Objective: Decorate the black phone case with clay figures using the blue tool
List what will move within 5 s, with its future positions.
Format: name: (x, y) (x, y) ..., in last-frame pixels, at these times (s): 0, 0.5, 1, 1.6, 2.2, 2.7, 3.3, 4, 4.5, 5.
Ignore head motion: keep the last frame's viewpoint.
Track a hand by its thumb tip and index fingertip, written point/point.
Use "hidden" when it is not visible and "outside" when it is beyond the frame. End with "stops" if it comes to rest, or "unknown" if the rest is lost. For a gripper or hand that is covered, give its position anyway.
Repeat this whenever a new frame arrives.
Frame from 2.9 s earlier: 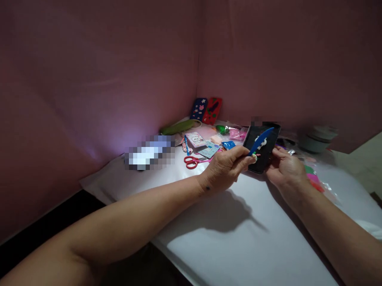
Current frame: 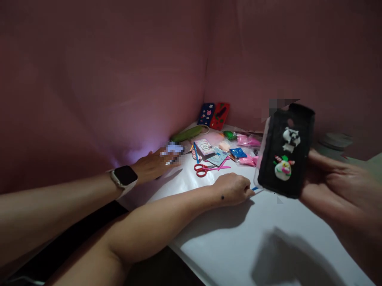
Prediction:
black phone case with clay figures: hidden (278, 215) (287, 207) (281, 197) (285, 195) (282, 193) (272, 181) (273, 182) (279, 189) (277, 195)
blue plastic clay tool: (254, 189) (255, 187) (256, 184) (245, 174) (252, 171) stops
left hand: (255, 194)/(247, 195) (253, 195)/(249, 196) (250, 186)/(244, 190) (240, 178)/(239, 179) (267, 183)/(268, 191) (267, 181)/(261, 187) (262, 168)/(253, 173) (261, 169)/(256, 174) (266, 176)/(259, 180) (261, 174)/(261, 182)

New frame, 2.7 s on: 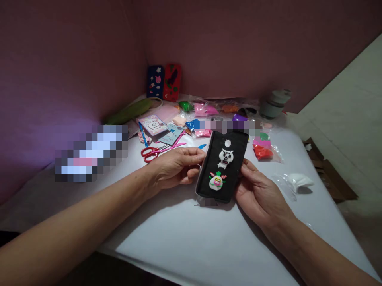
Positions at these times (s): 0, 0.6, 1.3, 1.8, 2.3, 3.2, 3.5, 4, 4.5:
black phone case with clay figures: (222, 165) (210, 156) (212, 156) (217, 163) (217, 169) (223, 189) (214, 184) stops
left hand: (209, 156)/(204, 164) (202, 143)/(195, 149) (202, 145)/(200, 150) (206, 151)/(201, 157) (203, 150)/(205, 157) (190, 153)/(193, 148) (188, 156)/(190, 156) stops
right hand: (239, 163)/(236, 155) (235, 167)/(225, 153) (236, 165)/(228, 152) (236, 162)/(233, 156) (236, 164)/(231, 160) (239, 161)/(238, 159) (238, 161)/(238, 160) (253, 156)/(250, 154) unknown

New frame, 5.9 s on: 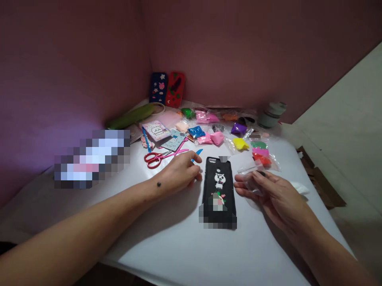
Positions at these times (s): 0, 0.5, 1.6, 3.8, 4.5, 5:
small clear bag of black clay: (253, 176) (250, 182) (250, 181) hidden (254, 187) (256, 187)
left hand: (199, 169)/(202, 165) (199, 170)/(203, 166) (200, 169)/(204, 166) (196, 176)/(199, 173) (192, 176)/(196, 175) (193, 176)/(196, 176)

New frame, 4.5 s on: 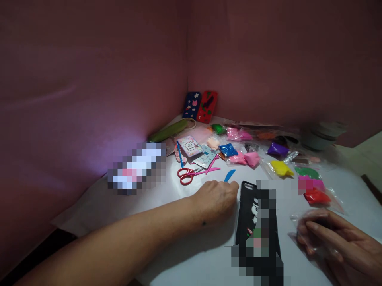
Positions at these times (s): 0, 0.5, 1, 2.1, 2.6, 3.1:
right hand: (303, 224)/(306, 219) (306, 220)/(311, 229) (309, 223)/(311, 226) (308, 212)/(320, 234) (311, 210)/(316, 234) (313, 210)/(314, 234)

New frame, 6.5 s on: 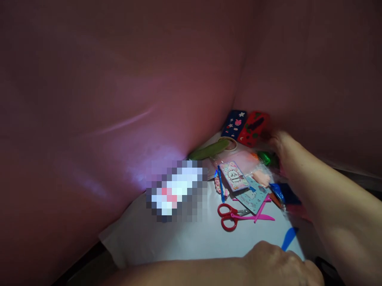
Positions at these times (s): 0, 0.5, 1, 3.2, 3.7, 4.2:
red decorated phone case: hidden (276, 120) (275, 153) (256, 125) stops

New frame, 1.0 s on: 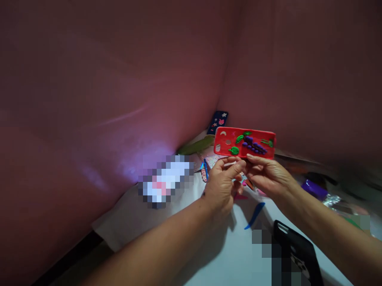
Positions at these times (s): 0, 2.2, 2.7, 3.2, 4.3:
red decorated phone case: (245, 144) (236, 125) stops
left hand: (248, 161)/(237, 160) (250, 188)/(254, 181) (251, 189)/(255, 182) (254, 191)/(260, 186) (279, 246)/(282, 237)
right hand: (250, 147)/(244, 146) (237, 119)/(237, 119) unknown

